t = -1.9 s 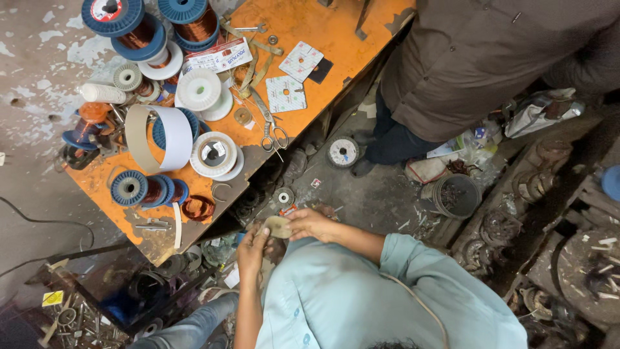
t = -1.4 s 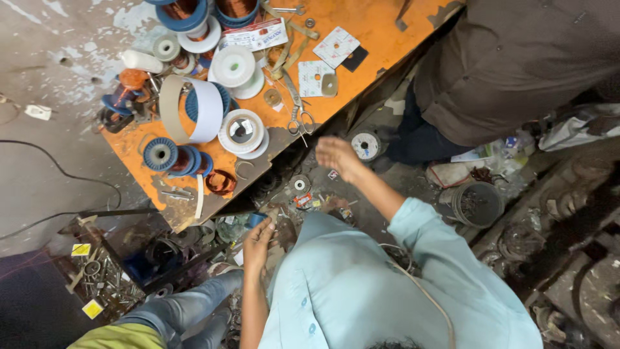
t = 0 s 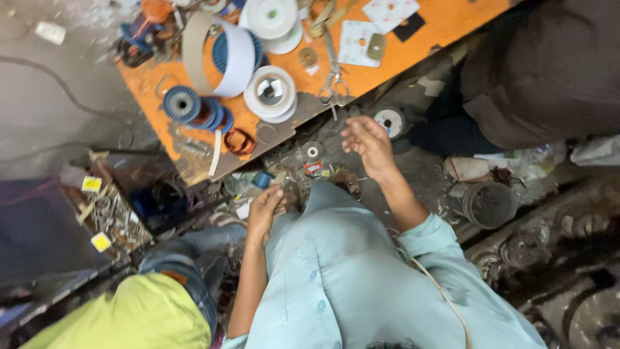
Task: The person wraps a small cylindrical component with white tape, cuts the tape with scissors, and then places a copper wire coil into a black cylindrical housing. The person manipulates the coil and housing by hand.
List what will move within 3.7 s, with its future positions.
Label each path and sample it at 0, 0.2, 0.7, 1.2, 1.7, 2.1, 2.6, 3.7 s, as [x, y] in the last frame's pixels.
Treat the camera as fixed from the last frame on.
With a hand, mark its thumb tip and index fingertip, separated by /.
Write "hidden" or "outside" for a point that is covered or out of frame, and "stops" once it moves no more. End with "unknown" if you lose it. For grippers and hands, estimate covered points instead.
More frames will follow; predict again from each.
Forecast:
white tape roll: [270, 90] [270, 90] [282, 98] [328, 157] [297, 186] [254, 241] [231, 316] hidden
copper wire coil: [238, 142] [238, 142] [238, 142] [251, 142] [257, 179] [262, 251] [250, 315] outside
copper wire coil: [238, 142] [238, 142] [238, 142] [251, 142] [257, 179] [262, 251] [250, 315] outside
left hand: [280, 192]/[282, 187] [276, 195]/[278, 189] [252, 199]/[249, 193] [254, 154]/[254, 149] [262, 201]/[258, 197] [273, 280]/[268, 263] [245, 319]/[235, 315] outside
right hand: [359, 125]/[352, 122] [310, 115]/[309, 112] [297, 109]/[296, 105] [340, 171]/[341, 168] [311, 169]/[296, 176] [266, 248]/[260, 248] [247, 318]/[245, 318] outside

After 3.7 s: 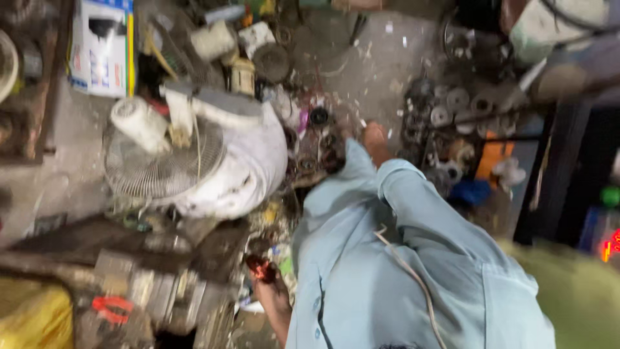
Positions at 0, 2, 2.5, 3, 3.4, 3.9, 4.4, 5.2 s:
copper wire coil: [260, 269] hidden outside outside outside outside outside outside
copper wire coil: [260, 269] hidden outside outside outside outside outside outside
left hand: [259, 261]/[256, 252] outside outside outside outside outside outside outside

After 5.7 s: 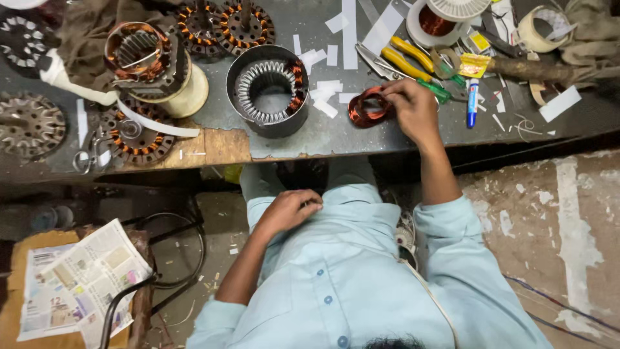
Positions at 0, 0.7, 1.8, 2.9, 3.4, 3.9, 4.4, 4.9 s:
copper wire coil: [370, 106] [355, 105] [346, 132] [331, 192] [330, 172] [337, 175] [333, 180] [325, 184]
copper wire coil: [368, 109] [355, 107] [369, 103] [366, 116] stops
left hand: [322, 205]/[321, 201] [345, 100]/[355, 76] [332, 126]/[337, 111] [318, 208]/[305, 196] [320, 191]/[309, 180] [320, 189]/[310, 184] [321, 191]/[308, 188] [319, 200]/[304, 197]
right hand: [389, 94]/[387, 92] [371, 114]/[367, 94] [340, 165]/[338, 134] [348, 201]/[352, 185] [351, 190]/[350, 175] [353, 188]/[355, 174] [351, 191]/[348, 178] [378, 167]/[364, 162]

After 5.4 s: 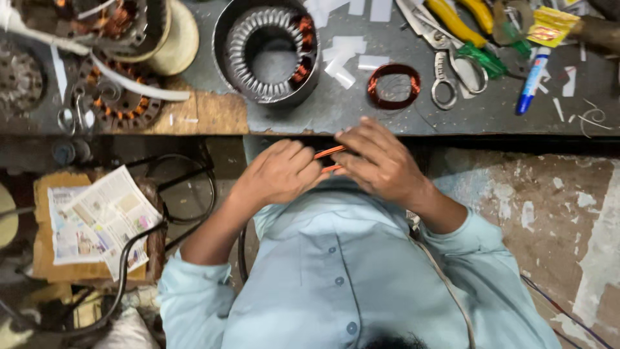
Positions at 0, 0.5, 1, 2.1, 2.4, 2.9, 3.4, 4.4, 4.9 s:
copper wire coil: [330, 159] [327, 159] [409, 103] [391, 95] [375, 103] [385, 125] [371, 146] [298, 106] [285, 123]
black cylindrical motor housing: [266, 53] [266, 53] [266, 53] [246, 80] [250, 73] [265, 78] [257, 85] [254, 103] [241, 118]
left hand: [325, 176]/[305, 172] [322, 178]/[306, 168] [203, 78]/[194, 57] [235, 51]/[233, 35] [314, 55]/[306, 55] [289, 138]/[197, 108] [274, 147]/[187, 112] [277, 181]/[197, 147] [162, 142]/[191, 123]
right hand: [341, 177]/[341, 159] [341, 169]/[339, 156] [414, 116]/[415, 110] [391, 112]/[399, 104] [375, 118]/[384, 110] [385, 138]/[387, 130] [374, 155]/[379, 147] [301, 124]/[297, 112] [290, 123]/[293, 113]

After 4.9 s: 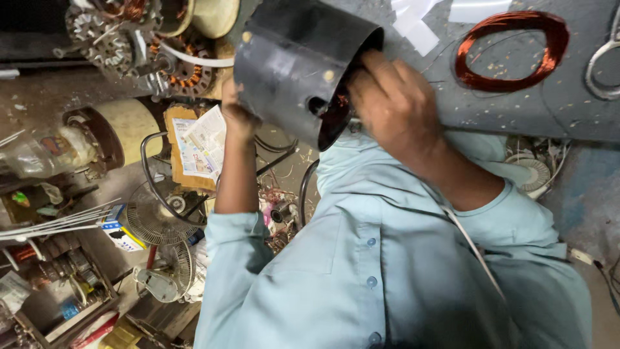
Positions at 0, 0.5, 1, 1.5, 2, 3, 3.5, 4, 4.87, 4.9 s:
black cylindrical motor housing: [305, 70] [309, 67] [310, 62] [305, 60] [297, 61] [284, 65] [289, 54] [287, 44] [282, 54] [281, 54]
left hand: [226, 100]/[259, 72] [287, 58]/[283, 39] [289, 55]/[286, 34] [284, 53]/[283, 31] [267, 58]/[266, 33] [269, 56]/[268, 35] [271, 59]/[267, 38] [264, 59]/[261, 35] [269, 53]/[267, 41] [269, 54]/[267, 43]
right hand: [352, 89]/[356, 76] [350, 86]/[352, 76] [346, 89]/[352, 80] [352, 86]/[351, 74] [352, 90]/[350, 80] [341, 98]/[345, 90] [344, 85]/[347, 80] [348, 78]/[349, 74] [350, 91]/[352, 86] [350, 91]/[352, 87]

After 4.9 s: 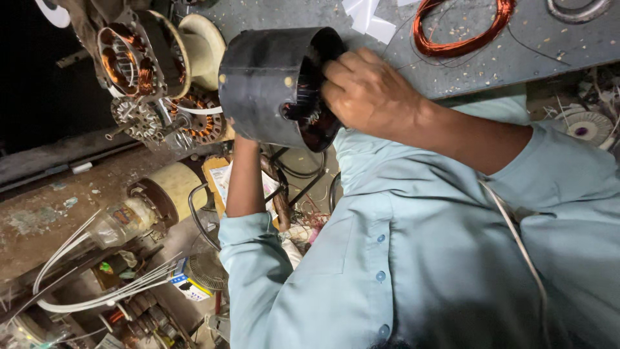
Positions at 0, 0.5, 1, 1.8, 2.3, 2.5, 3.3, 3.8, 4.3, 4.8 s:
black cylindrical motor housing: [282, 88] [288, 79] [271, 109] [271, 109] [271, 109] [271, 109] [271, 109] [293, 91] [315, 79] [314, 75]
left hand: [272, 91]/[268, 83] [277, 92]/[277, 88] [294, 86]/[260, 55] [315, 42]/outside [329, 14]/outside [340, 5]/outside [300, 16]/[314, 25] [272, 94]/[255, 66] [273, 84]/[274, 76] [271, 76]/[276, 66]

